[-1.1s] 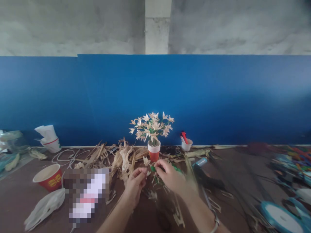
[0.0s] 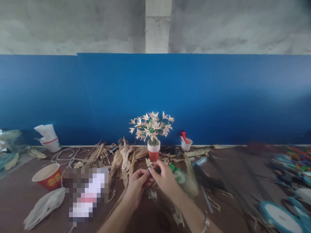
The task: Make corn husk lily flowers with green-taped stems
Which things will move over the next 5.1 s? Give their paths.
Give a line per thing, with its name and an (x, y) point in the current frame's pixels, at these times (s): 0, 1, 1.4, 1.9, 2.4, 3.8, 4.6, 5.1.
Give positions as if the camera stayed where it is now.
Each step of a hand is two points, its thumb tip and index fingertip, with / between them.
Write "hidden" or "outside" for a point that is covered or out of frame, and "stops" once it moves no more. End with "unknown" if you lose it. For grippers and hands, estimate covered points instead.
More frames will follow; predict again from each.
shiny green tape strip: (156, 171) (156, 175) (153, 176) (152, 173) (155, 178) (150, 173) stops

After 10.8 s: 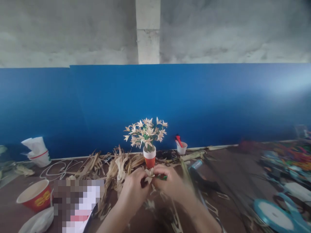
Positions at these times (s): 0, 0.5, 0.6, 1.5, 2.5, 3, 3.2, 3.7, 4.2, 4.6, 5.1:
corn husk lily flower: (150, 174) (151, 170) (152, 170) (155, 172) (153, 168) (155, 168) (155, 169) (153, 171) (154, 170) stops
shiny green tape strip: (163, 178) hidden hidden hidden (155, 182) (154, 187) (156, 188) (155, 186) (161, 196) stops
left hand: (147, 182)/(150, 184) (149, 180)/(152, 184) (150, 178)/(152, 184) (158, 180)/(153, 184) (153, 177)/(153, 180) (156, 178)/(152, 183) (156, 179)/(153, 183) (155, 180)/(149, 181) (157, 179)/(150, 181) stops
right hand: (151, 181)/(146, 179) (150, 176)/(150, 178) (151, 175)/(151, 178) (156, 180)/(157, 179) (150, 172)/(154, 176) (152, 176)/(156, 179) (152, 177)/(156, 180) (156, 179)/(153, 178) (153, 176)/(152, 178) (152, 175)/(155, 179) (151, 177)/(156, 177)

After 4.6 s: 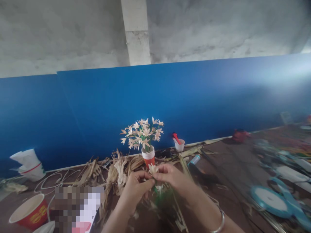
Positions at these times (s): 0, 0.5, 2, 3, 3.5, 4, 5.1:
shiny green tape strip: (162, 195) (164, 194) (164, 193) (161, 188) (162, 190) stops

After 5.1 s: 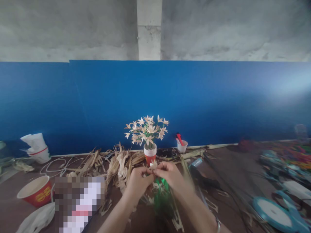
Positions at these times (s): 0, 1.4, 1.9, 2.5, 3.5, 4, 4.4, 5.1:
corn husk lily flower: (154, 166) (155, 166) (155, 167) (157, 167) (156, 168) (150, 161) (151, 160) (145, 171)
shiny green tape strip: (161, 190) (161, 188) (159, 190) (158, 190) (161, 189) (158, 186) (159, 185) (154, 188)
left hand: (156, 175)/(154, 180) (159, 175)/(152, 179) (157, 178)/(155, 182) (159, 177)/(153, 180) (160, 179)/(156, 183) (157, 169)/(156, 169) (153, 171)/(155, 169) (146, 173)/(151, 174)
right hand: (153, 171)/(157, 173) (156, 174)/(157, 175) (156, 174)/(159, 175) (159, 175)/(154, 175) (157, 177)/(156, 176) (158, 166)/(154, 166) (162, 163)/(159, 167) (155, 171)/(153, 175)

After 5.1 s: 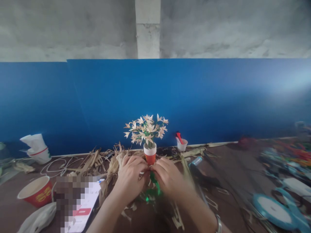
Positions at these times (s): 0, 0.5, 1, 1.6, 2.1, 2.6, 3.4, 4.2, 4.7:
corn husk lily flower: (144, 170) (148, 170) (148, 171) (144, 167) (147, 170) (141, 178) (141, 186) stops
shiny green tape strip: (154, 187) (156, 186) (157, 186) (159, 180) (159, 181) (155, 184) (149, 191) (146, 195) (146, 194)
black hot glue gun: (200, 177) (200, 177) (200, 177) (200, 177) (200, 177) (183, 181) (157, 189) (157, 196) (156, 197)
left hand: (146, 172)/(151, 173) (149, 170)/(153, 173) (150, 170)/(153, 172) (147, 167)/(149, 169) (149, 170)/(150, 172) (145, 178)/(147, 180) (144, 185)/(147, 190) (146, 187)/(146, 194) (146, 183)/(145, 193)
right hand: (155, 170)/(152, 174) (157, 171)/(154, 172) (157, 169)/(156, 172) (170, 175)/(171, 180) (206, 181)/(200, 172) unknown

